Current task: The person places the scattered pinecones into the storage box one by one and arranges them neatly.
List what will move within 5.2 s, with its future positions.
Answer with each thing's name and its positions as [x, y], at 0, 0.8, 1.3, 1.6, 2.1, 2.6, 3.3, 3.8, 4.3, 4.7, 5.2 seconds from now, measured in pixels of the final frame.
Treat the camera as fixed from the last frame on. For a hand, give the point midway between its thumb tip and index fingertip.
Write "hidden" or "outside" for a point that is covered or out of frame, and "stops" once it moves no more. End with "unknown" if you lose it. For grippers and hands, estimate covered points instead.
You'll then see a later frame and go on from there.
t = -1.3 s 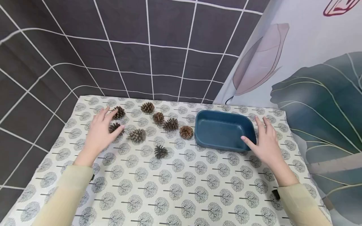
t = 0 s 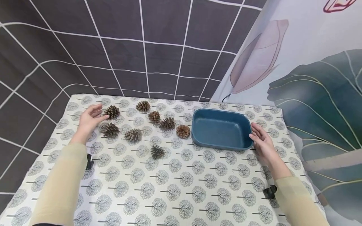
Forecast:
brown pinecone: [112, 112] [112, 112] [112, 113] [111, 112] [126, 107] [154, 108] [192, 117] [200, 126] [202, 133] stops
left hand: [106, 109] [111, 112] [110, 112] [110, 111] [124, 106] [154, 106] [193, 115] [204, 125] [206, 133] stops

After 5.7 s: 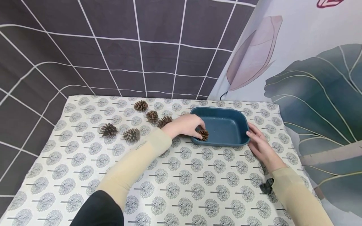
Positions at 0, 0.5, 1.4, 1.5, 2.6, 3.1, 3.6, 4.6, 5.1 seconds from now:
small dark pinecone: [158, 150] [158, 150] [158, 150] [158, 150] [159, 149] [163, 145] [177, 130] [217, 126] [214, 133]
left hand: [206, 134] [205, 133] [172, 135] [169, 137] [162, 150] [167, 146] [184, 131] [223, 128] [221, 136]

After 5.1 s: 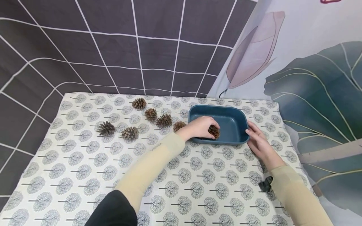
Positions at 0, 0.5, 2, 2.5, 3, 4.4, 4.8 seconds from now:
round reddish-brown pinecone: [179, 127] [179, 127] [179, 127] [179, 127] [181, 128] [178, 122] [183, 117]
left hand: [221, 134] [218, 137] [208, 123] [190, 121] [182, 126] [181, 120] [185, 114]

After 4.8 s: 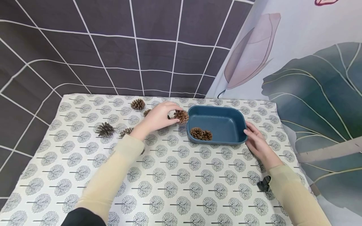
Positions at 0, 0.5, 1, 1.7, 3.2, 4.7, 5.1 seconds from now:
round reddish-brown pinecone: [181, 117] [200, 115] [216, 121] [220, 130] [218, 134] stops
left hand: [183, 114] [203, 114] [220, 119] [225, 128] [223, 134] [219, 128] [207, 123]

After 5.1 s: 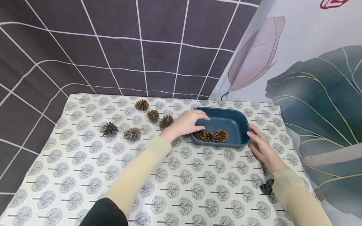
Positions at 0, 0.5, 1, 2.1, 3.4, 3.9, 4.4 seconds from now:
large brown pinecone: [166, 122] [166, 122] [166, 122] [166, 121] [167, 120] [170, 118] [181, 115]
left hand: [210, 124] [192, 120] [178, 120] [168, 122] [169, 120] [171, 119] [182, 115]

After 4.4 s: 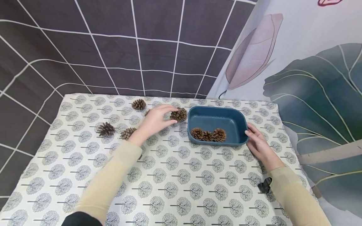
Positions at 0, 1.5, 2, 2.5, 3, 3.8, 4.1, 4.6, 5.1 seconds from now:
large brown pinecone: [179, 115] [233, 125] [235, 130] [235, 134] [235, 136] stops
left hand: [180, 115] [236, 126] [239, 130] [241, 134] [242, 137] [241, 137] [241, 136] [234, 131] [216, 123]

